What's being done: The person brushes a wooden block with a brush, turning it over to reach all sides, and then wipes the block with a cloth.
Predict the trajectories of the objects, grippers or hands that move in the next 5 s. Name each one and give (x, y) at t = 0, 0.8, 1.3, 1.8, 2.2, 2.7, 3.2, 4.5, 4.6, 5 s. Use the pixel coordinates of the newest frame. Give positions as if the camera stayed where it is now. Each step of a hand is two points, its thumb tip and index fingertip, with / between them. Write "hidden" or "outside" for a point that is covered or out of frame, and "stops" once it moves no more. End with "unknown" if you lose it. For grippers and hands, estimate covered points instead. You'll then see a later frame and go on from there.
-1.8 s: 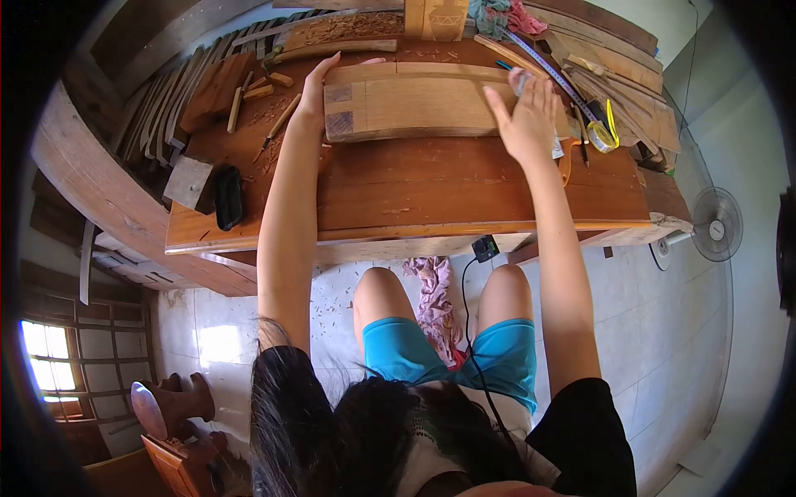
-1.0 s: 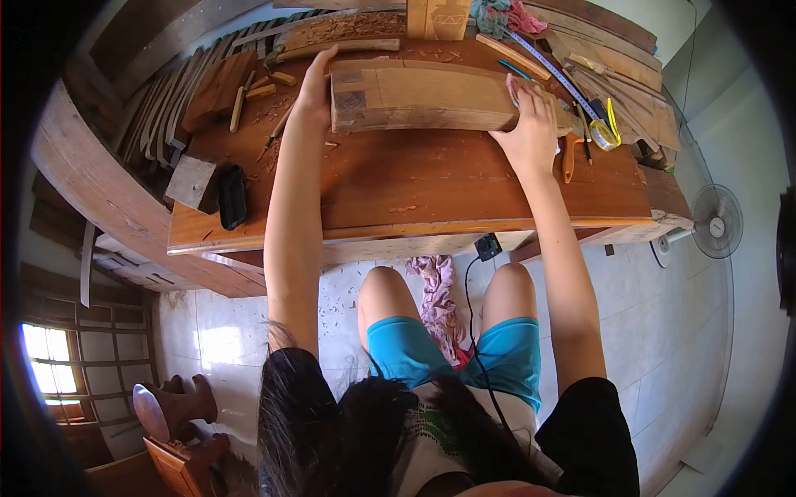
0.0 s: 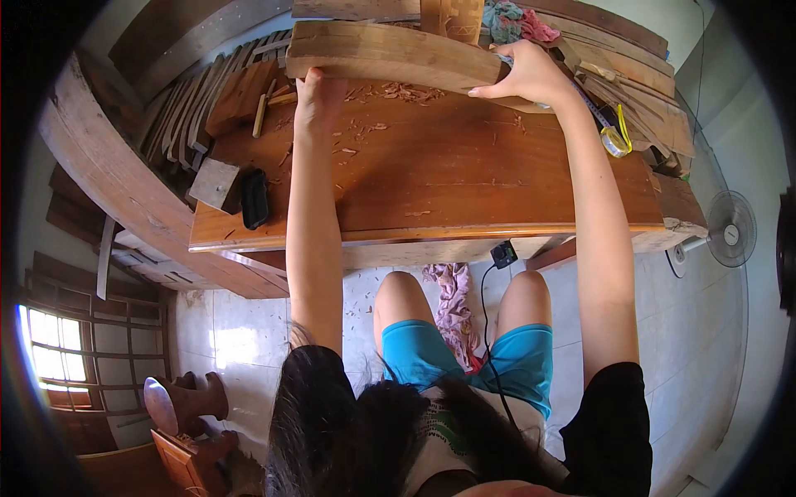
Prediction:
wooden block: (417, 58) hidden hidden (438, 64) (421, 54) (415, 55) (413, 54) (406, 47) (407, 56) (396, 55)
light blue cloth: (502, 61) (447, 93) (421, 87) (445, 102) (495, 97) (530, 96) (495, 86) (448, 27) (437, 33) (404, 17)
right hand: (478, 97)/(490, 59) (321, 124)/(378, 21) (292, 145)/(332, 24) (308, 138)/(363, 22) (451, 88)/(512, 47) (496, 87)/(548, 58) (464, 88)/(514, 47) (402, 24)/(438, 9) (397, 29)/(426, 17) (385, 20)/outside

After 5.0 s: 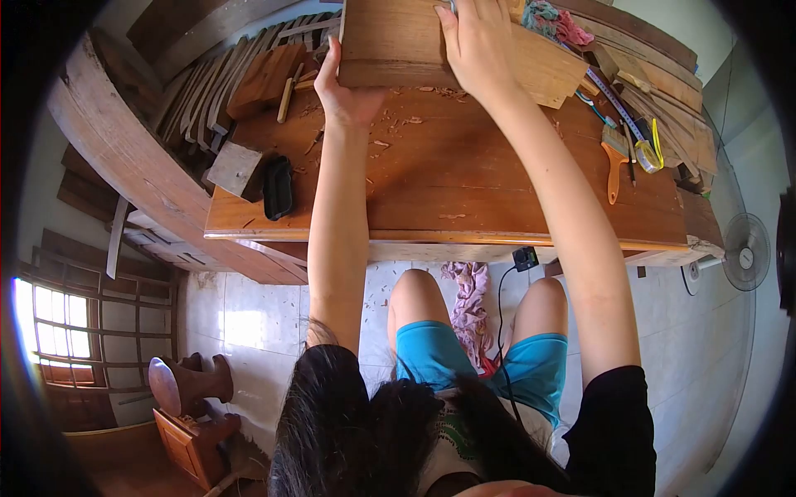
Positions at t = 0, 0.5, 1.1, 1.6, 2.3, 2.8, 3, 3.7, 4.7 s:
wooden block: (442, 47) (496, 62) (486, 67) (486, 67) (497, 69) (489, 75) (512, 82) (492, 79) (491, 81)
light blue cloth: (453, 7) (430, 41) (403, 87) (411, 72) (444, 105) (535, 100) (465, 105) (538, 95) (541, 121)
left hand: (326, 41)/(361, 19) (327, 38)/(396, 14) (366, 38)/(412, 28) (368, 34)/(413, 20) (413, 78)/(422, 23) (413, 91)/(430, 23) (405, 92)/(431, 28) (394, 69)/(413, 59) (404, 61)/(422, 55)
right hand: (432, 9)/outside (403, 55)/outside (362, 151)/(413, 47) (363, 125)/(419, 27) (405, 132)/(462, 48) (506, 88)/(564, 62) (428, 144)/(478, 59) (508, 101)/(546, 56) (512, 126)/(556, 86)

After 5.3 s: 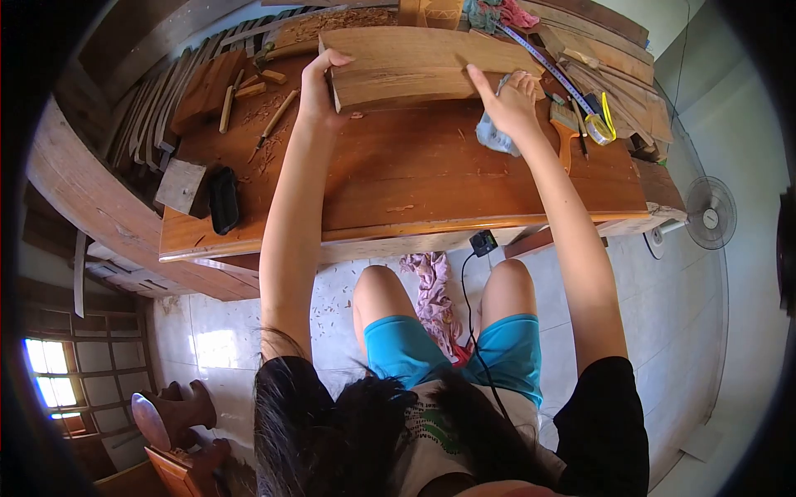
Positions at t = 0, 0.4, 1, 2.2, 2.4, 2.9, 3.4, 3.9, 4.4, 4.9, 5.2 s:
wooden block: (429, 67) (427, 67) (447, 66) (426, 70) (425, 68) (430, 67) (433, 58) (412, 59) (389, 44) (388, 41) (383, 40)
light blue cloth: (495, 130) (459, 95) (368, 111) (468, 65) (520, 83) (552, 105) (519, 94) (540, 58) (506, 41) (517, 40) outside
left hand: (341, 54)/(363, 46) (341, 59)/(361, 52) (343, 49)/(359, 48) (338, 52)/(358, 48) (342, 52)/(359, 48) (345, 47)/(364, 44) (330, 47)/(374, 29) (388, 90)/(378, 15) (259, 50)/(280, 18) (265, 46)/(284, 15) (268, 48)/(287, 8)
right hand: (468, 72)/(525, 71) (413, 99)/(481, 65) (343, 159)/(385, 65) (385, 49)/(392, 23) (454, 43)/(457, 25) (497, 59)/(521, 46) (441, 88)/(458, 30) (441, 81)/(443, 28) (457, 11)/(439, 3) (511, 40)/(506, 35) outside

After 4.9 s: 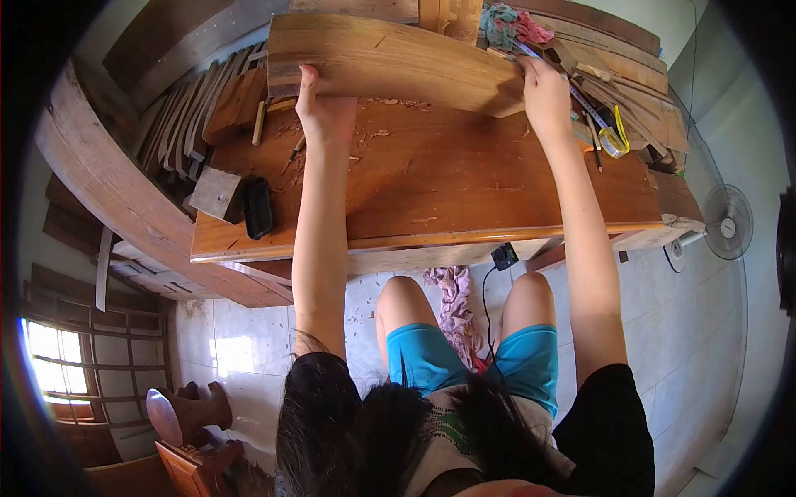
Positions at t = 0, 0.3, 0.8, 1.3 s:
wooden block: (410, 65) (406, 64) (391, 74) (404, 69)
light blue cloth: (529, 60) (385, 15) (385, 30) hidden
left hand: (300, 68)/(314, 39) (303, 71)/(317, 33) (303, 81)/(317, 39) (305, 84)/(322, 38)
right hand: (523, 60)/(519, 55) (405, 28)/(396, 15) (354, 30)/(344, 25) (405, 31)/(412, 43)

